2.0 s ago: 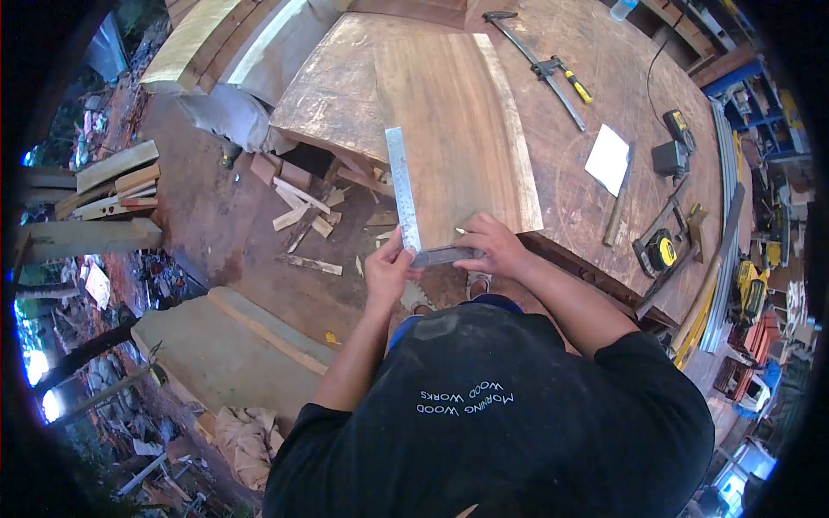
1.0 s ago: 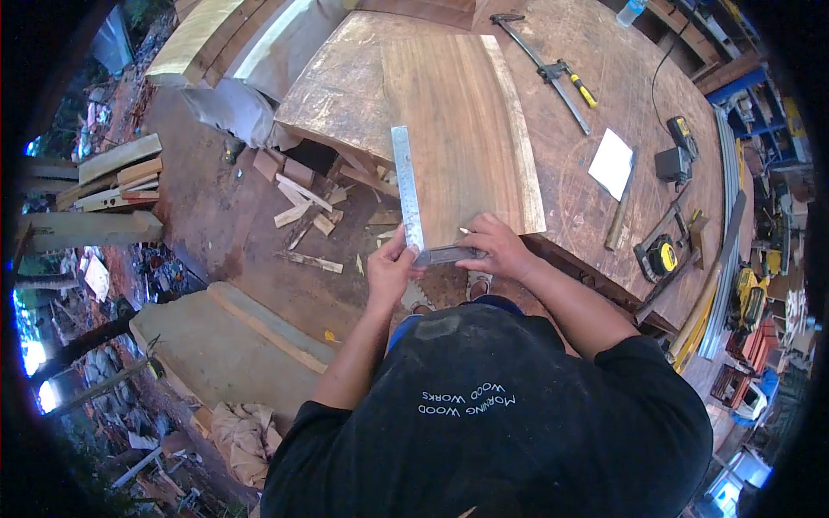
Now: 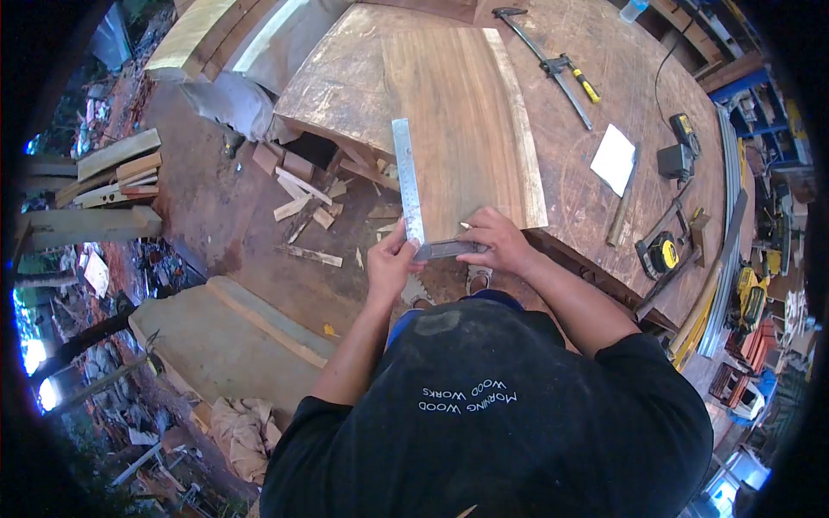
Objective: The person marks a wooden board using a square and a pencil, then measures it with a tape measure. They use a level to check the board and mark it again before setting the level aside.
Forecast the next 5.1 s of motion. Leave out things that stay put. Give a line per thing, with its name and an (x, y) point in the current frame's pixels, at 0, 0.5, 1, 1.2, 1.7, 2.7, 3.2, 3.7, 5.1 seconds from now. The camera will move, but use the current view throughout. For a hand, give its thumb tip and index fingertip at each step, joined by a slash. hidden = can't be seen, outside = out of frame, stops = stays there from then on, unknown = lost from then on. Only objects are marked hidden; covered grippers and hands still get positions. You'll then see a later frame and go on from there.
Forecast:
steel try square: (411, 208) (411, 208) (412, 209) (412, 209) (411, 208) (411, 208) (412, 210) (410, 204) (702, 279)
left hand: (416, 242)/(407, 220) (415, 242)/(405, 222) (416, 242)/(406, 220) (415, 241)/(406, 218) (415, 241)/(405, 218) (414, 240)/(406, 217) (415, 240)/(407, 217) (416, 242)/(409, 218) (641, 283)/(645, 266)
right hand: (463, 259)/(463, 239) (464, 259)/(464, 237) (464, 258)/(464, 237) (464, 258)/(464, 237) (464, 258)/(462, 237) (462, 259)/(461, 237) (463, 259)/(462, 237) (463, 263)/(461, 237) (698, 310)/(707, 310)

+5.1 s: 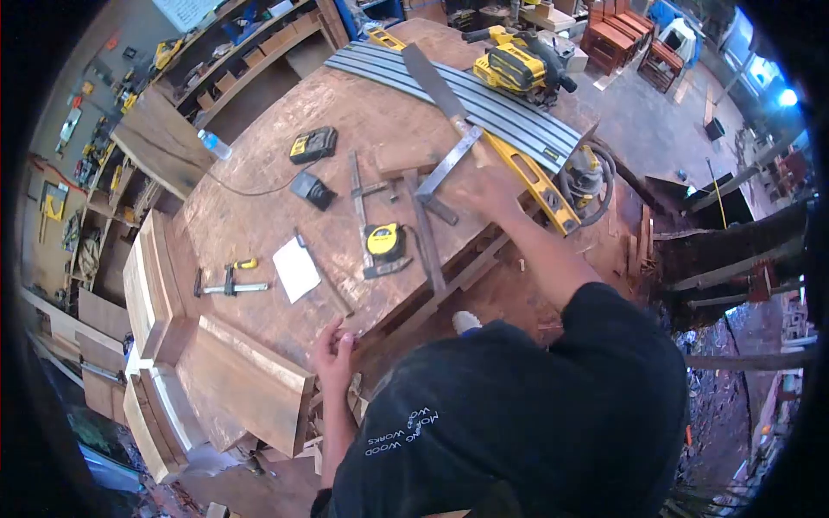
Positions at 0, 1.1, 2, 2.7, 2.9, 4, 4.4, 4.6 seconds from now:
steel try square: (442, 171) (462, 152) (458, 143) (409, 146) stops
long yellow spirit level: (492, 140) (492, 128) (482, 147) (499, 151) (503, 152) (542, 118) (515, 111) (471, 94)
wood-handled pull saw: (453, 114) (453, 114) (431, 135) (417, 142) stops
aluminium saw guide rail: (469, 98) (469, 98) (469, 98) (469, 98) (470, 117) (440, 126) stops
left hand: (344, 336)/(338, 321) (479, 178)/(455, 162) (475, 169)/(460, 147) (541, 142)/(534, 129) (597, 155)/(590, 148) (553, 144)/(553, 146) (559, 149)/(553, 147) (544, 167)/(527, 151)
right hand: (464, 196)/(474, 176) (545, 233)/(555, 221) (523, 246)/(530, 233) (545, 255)/(557, 238) (546, 255)/(557, 236) (657, 241)/(654, 253) (633, 270)/(631, 275) (607, 271)/(603, 270)

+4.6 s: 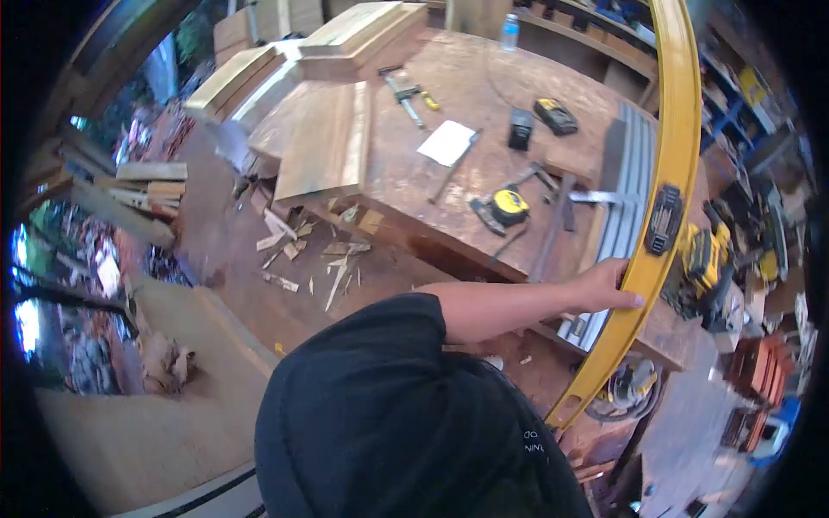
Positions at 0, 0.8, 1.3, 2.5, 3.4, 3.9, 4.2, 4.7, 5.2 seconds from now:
live-edge wooden board: (324, 140) (324, 146) (343, 157) (347, 165) stops
long yellow spirit level: (665, 218) (359, 170) (344, 173) (326, 159) (322, 171) stops
left hand: (638, 301)/(643, 283) (288, 171)/(299, 182) (316, 203)/(322, 210) (282, 126)/(289, 132) (277, 139)/(279, 142) stops
right hand: (554, 429)/(554, 426) (402, 284)/(409, 294) (405, 245)/(417, 258) (377, 208)/(375, 217) (379, 223)/(385, 230) (378, 219)/(381, 226) (377, 218)/(384, 224) (378, 220)/(383, 227) (376, 221)/(374, 225)

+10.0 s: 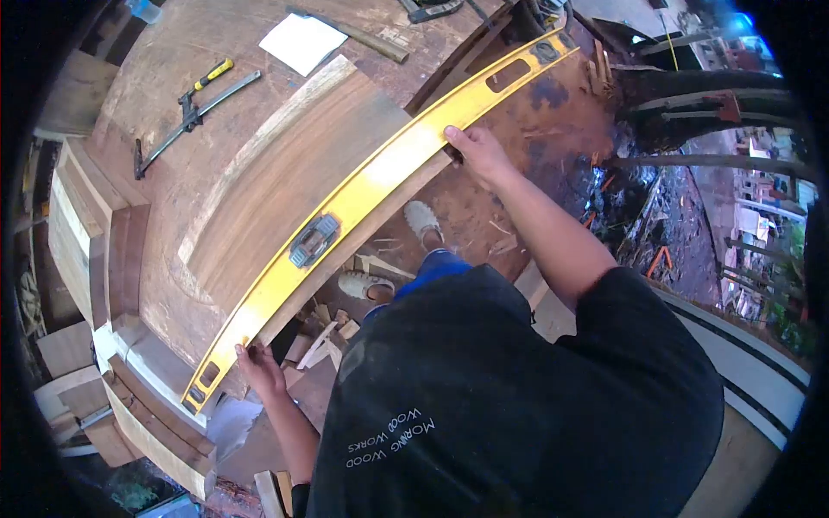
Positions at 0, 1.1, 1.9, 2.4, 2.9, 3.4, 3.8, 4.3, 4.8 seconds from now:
pencil: hidden hidden hidden hidden (463, 154) (463, 155) (463, 157) (474, 150) (449, 225)
long yellow spirit level: (313, 240) (317, 233) (364, 189) (360, 197) (317, 234) (318, 234) (321, 235) (322, 233) (321, 240)
left hand: (235, 347)/(243, 339) (239, 343)/(244, 331) (228, 383)/(237, 381) (249, 302)/(261, 285) (274, 278)/(314, 250) (278, 250)/(329, 226) (290, 257)/(345, 220) stops
right hand: (443, 129)/(442, 147) (451, 119)/(443, 126) (461, 114)/(451, 115) (455, 118)/(445, 122) (450, 125)/(442, 135) (446, 127)/(441, 136) (444, 129)/(439, 136) (467, 122)/(459, 130) (467, 227)/(445, 218)

